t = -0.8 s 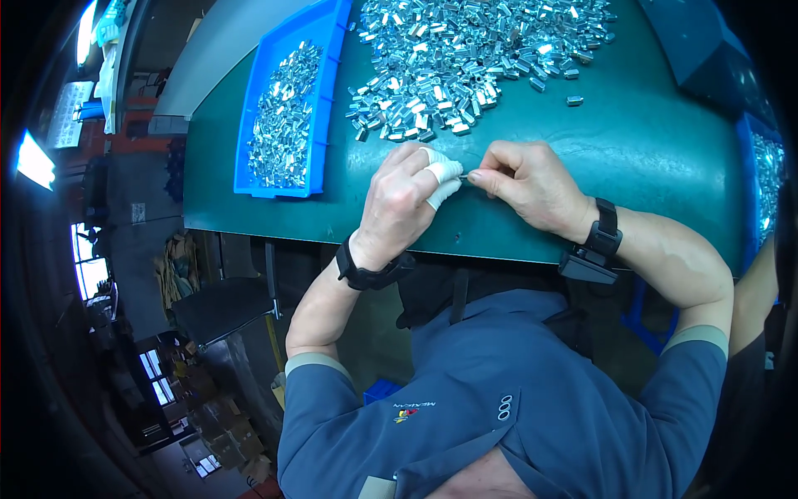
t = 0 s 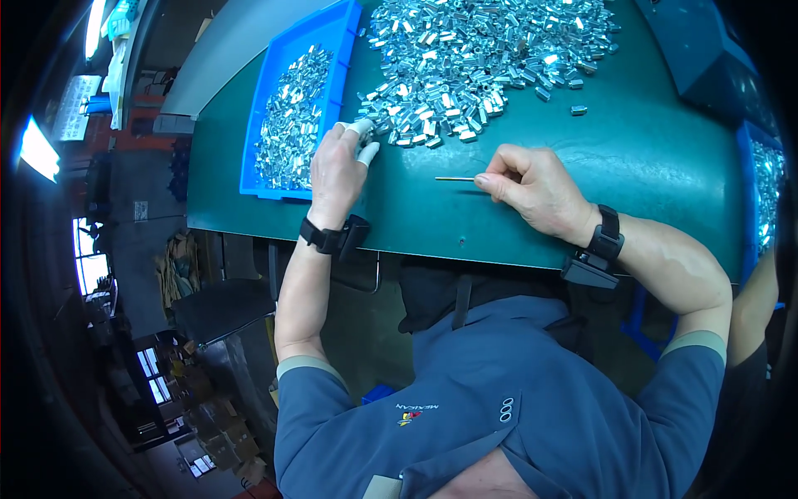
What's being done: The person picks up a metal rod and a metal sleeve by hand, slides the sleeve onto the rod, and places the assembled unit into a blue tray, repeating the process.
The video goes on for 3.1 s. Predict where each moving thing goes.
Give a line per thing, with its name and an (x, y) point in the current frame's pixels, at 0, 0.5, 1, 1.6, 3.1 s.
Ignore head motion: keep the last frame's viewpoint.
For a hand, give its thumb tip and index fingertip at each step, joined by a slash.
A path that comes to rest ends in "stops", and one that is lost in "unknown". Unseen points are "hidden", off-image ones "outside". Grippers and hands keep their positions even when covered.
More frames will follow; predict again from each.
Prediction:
thin metal rod: (456, 178) (455, 174) (463, 174) (472, 177) (453, 228)
small metal sleeve: (367, 135) (427, 166) (441, 171) (459, 178) hidden
left hand: (368, 145)/(366, 123) (419, 167)/(419, 148) (440, 176)/(435, 162) (458, 184)/(454, 171) (506, 112)/(514, 87)
right hand: (481, 181)/(493, 188) (481, 181)/(492, 185) (484, 170)/(495, 185) (481, 169)/(491, 188) (468, 215)/(489, 220)

